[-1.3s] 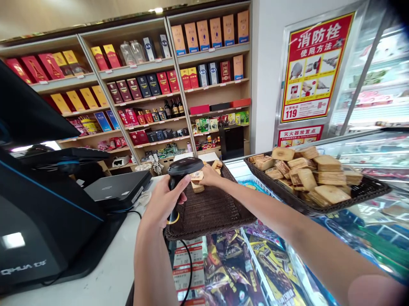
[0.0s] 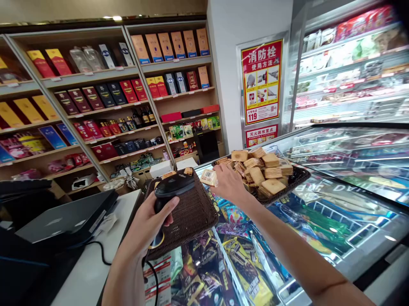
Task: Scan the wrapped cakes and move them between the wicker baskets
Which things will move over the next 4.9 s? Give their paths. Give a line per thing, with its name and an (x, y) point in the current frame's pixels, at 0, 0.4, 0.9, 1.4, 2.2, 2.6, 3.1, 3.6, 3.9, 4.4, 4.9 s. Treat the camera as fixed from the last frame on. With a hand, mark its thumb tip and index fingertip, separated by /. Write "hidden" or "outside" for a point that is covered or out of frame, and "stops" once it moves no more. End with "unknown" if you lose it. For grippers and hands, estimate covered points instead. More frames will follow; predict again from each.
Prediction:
black handheld barcode scanner: (171, 191) (170, 190) (149, 194) (127, 201) (165, 194) (175, 194) (170, 192) (176, 191) (170, 192) (140, 194) (132, 196)
wrapped golden cake: (209, 178) (259, 149) (262, 159) stops
wrapped golden cake: (166, 200) (166, 200) (166, 200) (163, 198) (206, 180) (208, 181) (267, 155) (286, 166) (287, 167) (295, 170) (295, 170)
wrapped golden cake: hidden hidden (184, 185) (184, 185) (184, 185) (184, 185) (184, 185) (184, 185) (184, 185) (184, 185) (172, 189)
left hand: (179, 197)/(173, 202) (180, 194)/(174, 200) (160, 197)/(152, 205) (138, 199)/(131, 213) (173, 198)/(169, 204) (183, 200)/(177, 203) (177, 198)/(172, 204) (184, 196)/(176, 204) (178, 197)/(172, 204) (150, 196)/(143, 206) (141, 198)/(140, 205)
right hand: (214, 185)/(214, 173) (258, 158)/(267, 147) (225, 170)/(230, 165) (160, 208)/(169, 191) (212, 189)/(212, 177) (214, 190)/(213, 179) (267, 154)/(283, 148) (293, 160)/(311, 156) (288, 161)/(294, 162) (192, 182)/(195, 180) (162, 188)/(170, 176)

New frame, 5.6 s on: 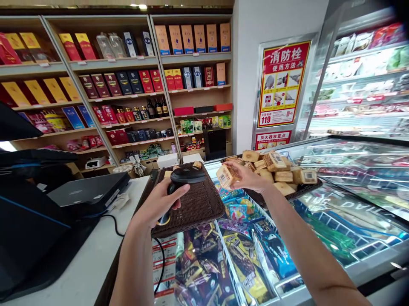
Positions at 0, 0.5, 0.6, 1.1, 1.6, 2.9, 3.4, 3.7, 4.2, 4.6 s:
black handheld barcode scanner: (184, 180) (193, 181) (192, 182) (196, 181) (170, 176) (170, 177) (185, 177) (190, 178) (192, 179) (182, 176)
wrapped golden cake: (225, 176) (226, 176) (231, 175) (265, 182) stops
wrapped golden cake: hidden hidden hidden hidden (196, 173) (210, 179) (214, 178) (216, 177) (242, 173) (241, 174)
left hand: (190, 185)/(183, 192) (200, 188)/(192, 194) (200, 188)/(192, 192) (203, 188)/(194, 193) (179, 179)/(170, 187) (179, 182)/(171, 189) (194, 184)/(188, 186) (200, 184)/(192, 187) (202, 185)/(193, 188) (190, 183)/(182, 189)
right hand: (228, 189)/(222, 166) (229, 188)/(221, 165) (231, 191)/(223, 169) (264, 187)/(271, 175) (230, 179)/(233, 173) (211, 186)/(212, 169) (217, 186)/(216, 169) (217, 184)/(217, 170) (245, 175)/(245, 173) (244, 176)/(244, 173)

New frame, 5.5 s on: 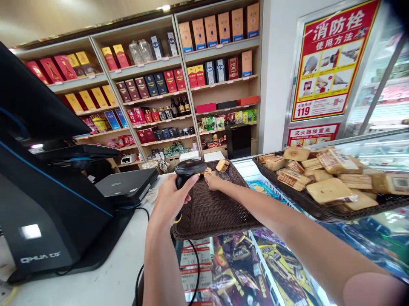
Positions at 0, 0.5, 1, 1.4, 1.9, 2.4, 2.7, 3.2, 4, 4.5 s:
black handheld barcode scanner: (188, 172) (217, 170) (232, 170) (237, 173) (238, 172) (213, 170) (197, 171) (192, 170) (221, 175) (239, 181)
wrapped golden cake: hidden (251, 172) (265, 167) (265, 170) (279, 162) (297, 162) (302, 166) stops
wrapped golden cake: (222, 165) (222, 165) (222, 165) (222, 165) (222, 165) (222, 165) (222, 165) (218, 164) (257, 182) (275, 171)
left hand: (199, 175)/(189, 186) (227, 176)/(215, 183) (244, 178)/(231, 185) (251, 182)/(237, 186) (253, 181)/(238, 185) (225, 175)/(211, 184) (209, 173)/(198, 182) (202, 173)/(195, 183) (232, 182)/(223, 185) (250, 191)/(236, 194)

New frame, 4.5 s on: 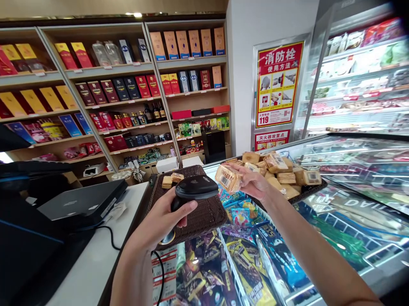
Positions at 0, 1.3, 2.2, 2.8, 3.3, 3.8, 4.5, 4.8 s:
black handheld barcode scanner: (192, 192) (181, 185) (148, 186) (163, 182) (197, 179) (204, 180) (195, 184) (167, 189)
wrapped golden cake: (228, 178) (257, 158) (262, 160) stops
wrapped golden cake: (177, 178) hidden hidden (189, 180) (218, 176) (307, 171) (298, 183) (296, 185)
left hand: (198, 201)/(192, 203) (189, 191)/(180, 198) (157, 188)/(151, 197) (173, 184)/(168, 193) (209, 180)/(197, 188) (219, 184)/(204, 191) (210, 187)/(196, 194) (180, 191)/(171, 200)
right hand: (242, 185)/(224, 166) (263, 164)/(252, 154) (177, 188)/(179, 179) (191, 189)/(193, 178) (221, 184)/(222, 172) (298, 179)/(310, 170) (290, 188)/(302, 169) (253, 183)/(257, 164)

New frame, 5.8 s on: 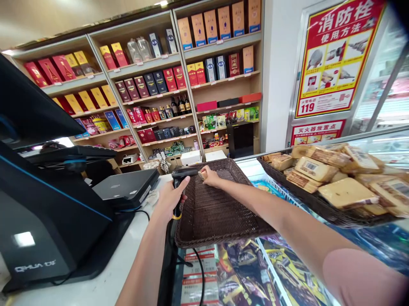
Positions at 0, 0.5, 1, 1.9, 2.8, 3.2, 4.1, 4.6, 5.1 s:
black handheld barcode scanner: (181, 177) (225, 180) (282, 186) (283, 179) (293, 181) (285, 190) (321, 228) hidden outside
wrapped golden cake: (203, 174) (262, 178) (341, 177) outside outside outside stops
left hand: (191, 177)/(185, 187) (242, 185)/(225, 193) (312, 197)/(274, 203) (310, 190)/(276, 195) (319, 193)/(283, 197) (312, 199)/(280, 205) (359, 277)/(318, 232) (383, 247)/(364, 240) (274, 222)/(255, 210)
right hand: (201, 184)/(202, 174) (257, 194)/(259, 171) (323, 194)/(324, 167) (401, 163)/outside outside outside (326, 287)/(299, 234) unknown

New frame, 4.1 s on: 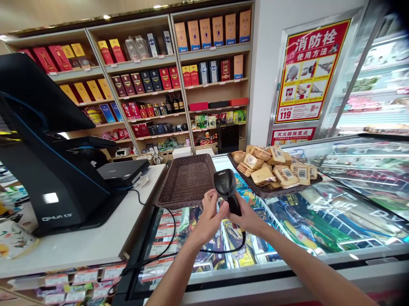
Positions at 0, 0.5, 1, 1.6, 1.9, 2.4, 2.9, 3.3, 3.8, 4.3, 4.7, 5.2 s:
black handheld barcode scanner: (227, 189) (349, 174) (307, 168) (343, 136) (343, 128) (301, 142) (305, 138) (291, 146) (249, 164) (258, 160) (285, 145) (293, 141)
wrapped golden cake: (260, 153) (260, 153) (260, 153) (260, 153) (260, 153) (260, 153) (259, 150) (230, 155) (210, 163) (197, 166) (199, 167) (201, 168)
left hand: (227, 203)/(227, 192) (242, 192)/(244, 194) (216, 193)/(209, 187) (216, 198)/(209, 198) (215, 199)/(208, 196) (224, 178)/(217, 176) (268, 156)/(255, 147) (222, 153)/(227, 156) (199, 167)/(210, 167) (199, 171)/(190, 170) (196, 173)/(187, 165) (261, 165)/(252, 151)
right hand: (221, 214)/(220, 194) (349, 197)/(314, 170) (301, 177)/(285, 168) (328, 158)/(310, 143) (315, 144)/(307, 137) (287, 154)/(299, 162) (288, 146)/(297, 155) (279, 156)/(287, 163) (242, 171)/(252, 181) (251, 168)/(260, 176) (272, 150)/(280, 161) (280, 145)/(286, 156)

